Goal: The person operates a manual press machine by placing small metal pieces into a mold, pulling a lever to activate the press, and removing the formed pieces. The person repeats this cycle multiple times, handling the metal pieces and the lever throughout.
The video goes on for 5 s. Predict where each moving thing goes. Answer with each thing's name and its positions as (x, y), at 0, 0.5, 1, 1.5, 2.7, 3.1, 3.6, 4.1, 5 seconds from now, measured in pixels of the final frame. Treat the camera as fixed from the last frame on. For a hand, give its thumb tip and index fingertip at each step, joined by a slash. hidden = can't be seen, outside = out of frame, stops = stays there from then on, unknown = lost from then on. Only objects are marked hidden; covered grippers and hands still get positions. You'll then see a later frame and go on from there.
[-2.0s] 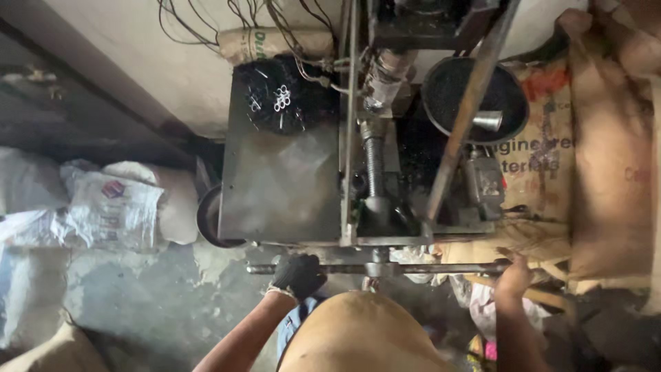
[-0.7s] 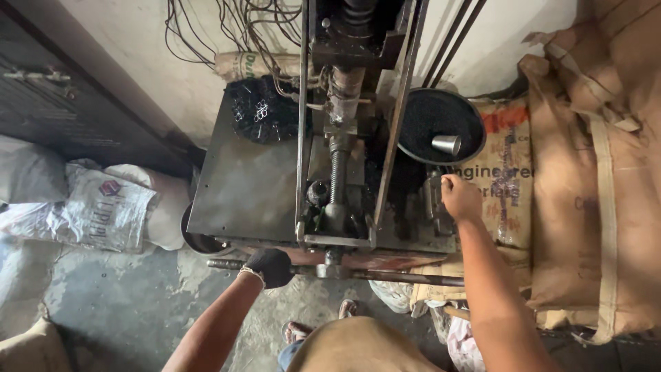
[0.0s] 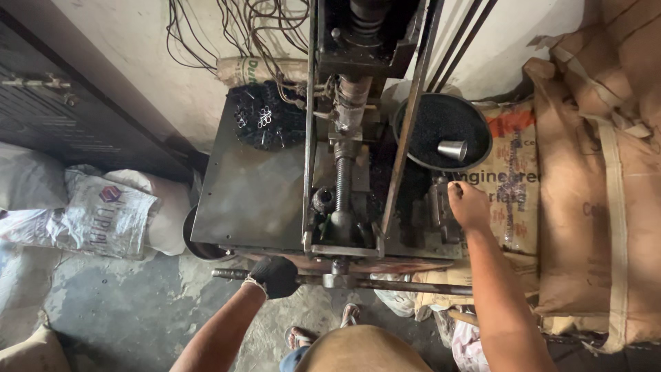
long steel screw handle bar: (339, 281) (341, 282) (341, 281) (340, 281) (341, 273) (348, 269) (352, 276) (351, 279) (354, 272)
left hand: (294, 283)/(286, 282) (296, 285)/(286, 283) (296, 281)/(286, 281) (294, 282)/(286, 280) (296, 275)/(290, 272) (296, 273)/(292, 270) (290, 279)/(280, 275) (256, 268)/(251, 263) (261, 262)/(255, 257)
right hand: (450, 184)/(453, 182) (449, 183)/(451, 181) (449, 182)/(452, 178) (450, 184)/(452, 181) (455, 197)/(462, 193) (468, 225)/(469, 218) (479, 234)/(477, 228) (460, 199)/(468, 201) (455, 100)/(452, 100)

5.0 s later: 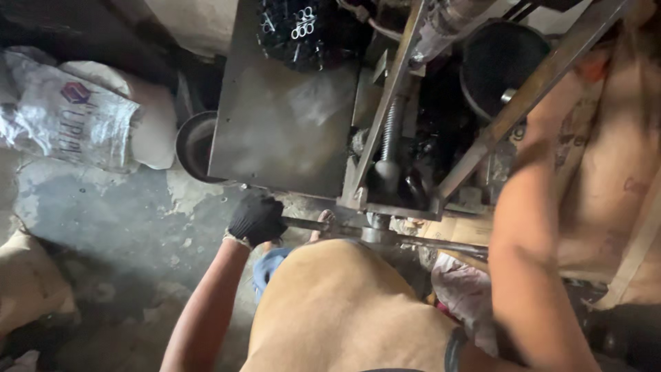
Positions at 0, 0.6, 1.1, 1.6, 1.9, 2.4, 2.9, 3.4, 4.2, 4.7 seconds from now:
long steel screw handle bar: (378, 235) (390, 231) (394, 232) (386, 234) (394, 232) (384, 233) (371, 224) stops
metal mold half with grooves: hidden hidden hidden hidden hidden hidden hidden hidden (269, 120) (286, 117)
left hand: (283, 224)/(276, 217) (283, 220)/(275, 218) (308, 208)/(310, 197) (267, 160)/(272, 154) (266, 169)/(272, 162) (266, 170)/(272, 163) (381, 81)/(371, 49) (383, 56)/(365, 30) (280, 147)/(269, 93) (283, 94)/(296, 85)
right hand: (577, 57)/(570, 54) (530, 237)/(519, 233) (606, 288)/(583, 281) (291, 207)/(295, 204) (441, 225)/(437, 225) (578, 277)/(561, 266) (446, 55)/(446, 68) (454, 68)/(448, 69) (388, 161)/(391, 166) (387, 163)/(391, 168)

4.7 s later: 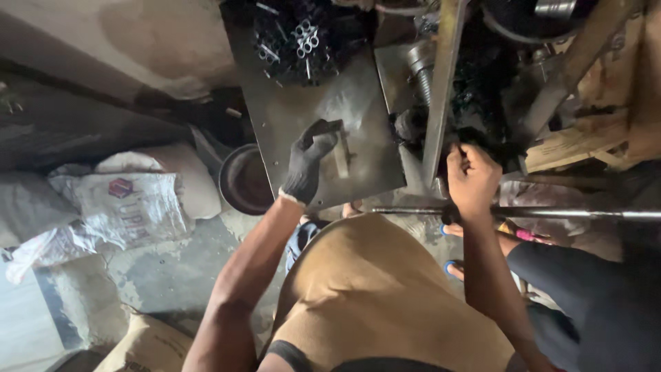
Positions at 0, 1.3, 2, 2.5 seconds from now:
metal mold half with grooves: (340, 153) (308, 165) (307, 166) (308, 172)
left hand: (332, 136)/(331, 115) (319, 192)/(289, 141) (318, 192)/(286, 145) (326, 196)/(291, 142)
right hand: (453, 146)/(458, 150) (365, 146)/(367, 138) (323, 161)/(325, 161) (314, 172)/(325, 161)

